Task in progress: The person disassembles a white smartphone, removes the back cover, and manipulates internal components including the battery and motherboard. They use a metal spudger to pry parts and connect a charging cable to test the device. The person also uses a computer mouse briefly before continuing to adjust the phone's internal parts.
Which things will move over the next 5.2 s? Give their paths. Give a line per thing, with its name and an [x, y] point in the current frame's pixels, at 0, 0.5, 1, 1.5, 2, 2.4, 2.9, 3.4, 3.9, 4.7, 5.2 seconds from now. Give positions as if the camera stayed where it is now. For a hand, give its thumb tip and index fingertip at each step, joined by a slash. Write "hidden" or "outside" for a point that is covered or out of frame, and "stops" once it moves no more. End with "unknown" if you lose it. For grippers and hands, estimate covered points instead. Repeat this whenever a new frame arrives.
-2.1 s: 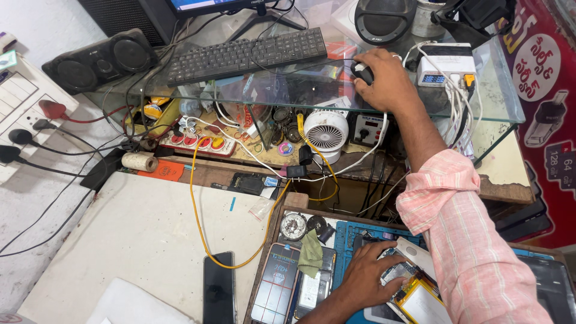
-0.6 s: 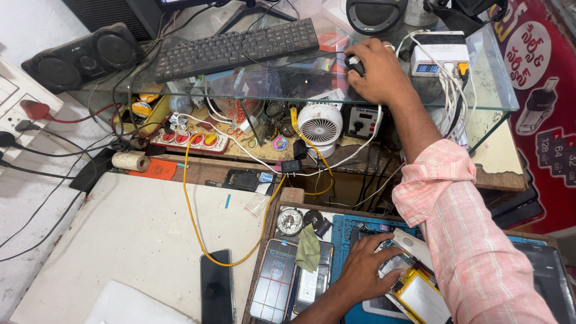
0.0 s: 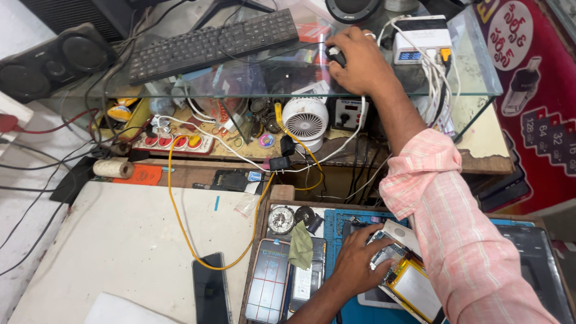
left hand: [391, 264]/[391, 241] [392, 265]/[390, 242] [406, 289]/[401, 239] [395, 304]/[396, 238] stops

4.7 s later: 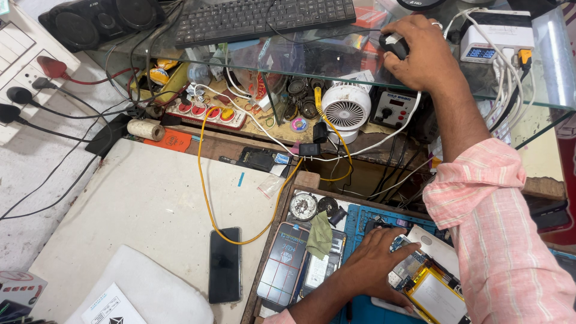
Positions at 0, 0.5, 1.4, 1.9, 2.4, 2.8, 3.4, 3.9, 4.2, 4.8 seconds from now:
opened white smartphone with yellow-edged battery: [428, 286] [428, 286] [427, 287] [428, 287] [427, 286] [427, 286] [427, 288] [426, 292] [418, 291] [410, 278]
left hand: [409, 311]/[417, 245] [409, 310]/[417, 246] [410, 311]/[417, 246] [410, 312]/[417, 246] [409, 311]/[415, 247] [410, 311]/[416, 247] [406, 317]/[417, 247] [394, 307]/[415, 244] [390, 307]/[409, 246] [384, 292]/[387, 232]
right hand: [390, 58]/[387, 30] [387, 58]/[386, 29] [386, 58]/[386, 31] [386, 59]/[386, 30] [385, 58]/[386, 29] [385, 58]/[386, 30] [384, 58]/[387, 23] [416, 103]/[430, 72] [445, 280]/[454, 240] [420, 319]/[442, 264]

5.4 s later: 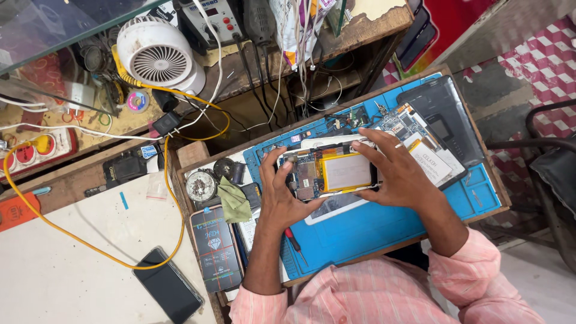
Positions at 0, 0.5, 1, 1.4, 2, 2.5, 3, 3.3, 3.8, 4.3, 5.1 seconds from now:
opened white smartphone with yellow-edged battery: [331, 171] [331, 174] [332, 179] [332, 180] [338, 180] [334, 178] [332, 180] [332, 182] [336, 183] [339, 185] [336, 180]
thin metal spudger: hidden hidden hidden hidden [367, 152] [386, 162] [384, 164] [379, 162] [370, 158] [362, 154] [388, 165]
left hand: [326, 195]/[289, 163] [328, 198]/[297, 172] [329, 201]/[309, 182] [331, 205]/[318, 183] [329, 204]/[309, 167] [327, 205]/[303, 164] [326, 206]/[300, 160] [326, 204]/[308, 171] [328, 207]/[311, 167] [330, 209]/[310, 165] [328, 209]/[307, 161]
right hand: [358, 193]/[355, 144] [356, 195]/[357, 149] [344, 164]/[343, 155] [346, 161]/[348, 155] [366, 153]/[366, 151] [396, 143]/[394, 135] [372, 164]/[376, 148] [353, 173]/[355, 154] [362, 158]/[362, 159] [372, 150]/[373, 152] [416, 139]/[412, 139]

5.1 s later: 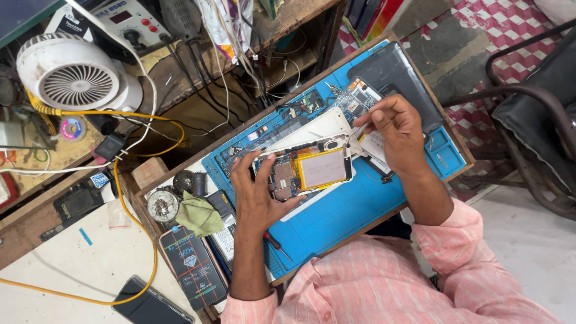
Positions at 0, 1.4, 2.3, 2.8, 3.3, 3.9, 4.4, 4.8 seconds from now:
opened white smartphone with yellow-edged battery: [306, 169] [302, 171] [320, 154] [323, 157] [324, 159] [325, 152] [325, 157] [326, 168]
thin metal spudger: [354, 144] hidden hidden hidden [324, 130] [323, 123] [322, 129] [321, 135]
left hand: [305, 198]/[271, 156] [308, 199]/[276, 156] [318, 182]/[289, 131] [318, 185]/[286, 133] [320, 190]/[288, 133] [323, 184]/[289, 128] [328, 191]/[288, 135] [319, 146]/[321, 141]
right hand: [376, 113]/[373, 113] [316, 154]/[311, 147] [325, 125]/[328, 122] [327, 128]/[327, 124] [335, 133]/[331, 126] [336, 122]/[336, 117] [333, 129]/[334, 125] [332, 141]/[332, 136]

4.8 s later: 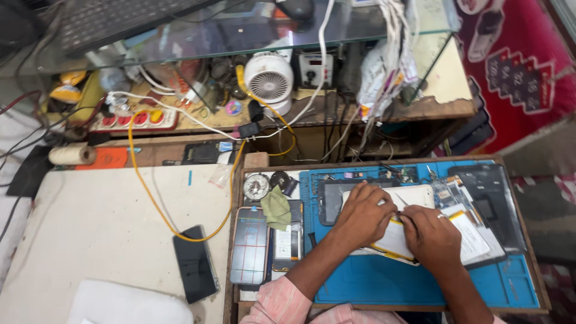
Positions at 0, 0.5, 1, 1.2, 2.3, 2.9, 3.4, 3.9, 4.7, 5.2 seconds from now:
opened white smartphone with yellow-edged battery: [387, 237] [376, 241] [377, 241] [378, 243] [370, 242] [372, 238] [370, 241] [368, 241] [366, 244] [363, 240]
left hand: [390, 215]/[393, 212] [376, 220]/[378, 217] [384, 228]/[382, 221] [390, 225]/[387, 222] [387, 219]/[385, 214] [385, 228]/[385, 224] [379, 219]/[379, 217] [385, 223]/[389, 215] [397, 220]/[398, 218] [374, 210]/[374, 207]
right hand: [404, 217]/[406, 213] [399, 252]/[425, 223] [386, 269]/[419, 225] [385, 268]/[417, 226] [382, 266]/[409, 227] [384, 265]/[418, 224] [393, 253]/[409, 234] [393, 254]/[405, 245] stops

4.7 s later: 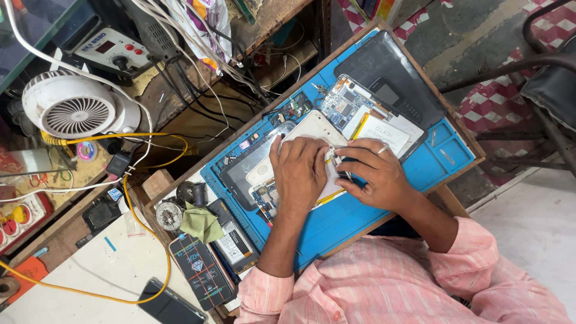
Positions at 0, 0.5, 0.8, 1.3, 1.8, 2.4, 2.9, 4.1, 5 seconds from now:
small black phone component with thin wire: hidden [279, 167] [250, 168] [253, 177] [254, 174] [254, 174] hidden hidden hidden
left hand: [324, 149]/[323, 146] [294, 158]/[293, 155] [248, 174]/[245, 169] [251, 178]/[247, 173] [248, 176]/[249, 175] [245, 177]/[247, 175] [281, 189]/[280, 184] [308, 199]/[293, 171] [301, 182]/[297, 179]
right hand: [337, 182]/[340, 169] [339, 180]/[342, 168] [352, 176]/[355, 157] [345, 175]/[346, 155] [309, 187]/[307, 177] [314, 180]/[314, 177] [309, 188]/[308, 174] [341, 147]/[345, 144] [337, 182]/[342, 175]

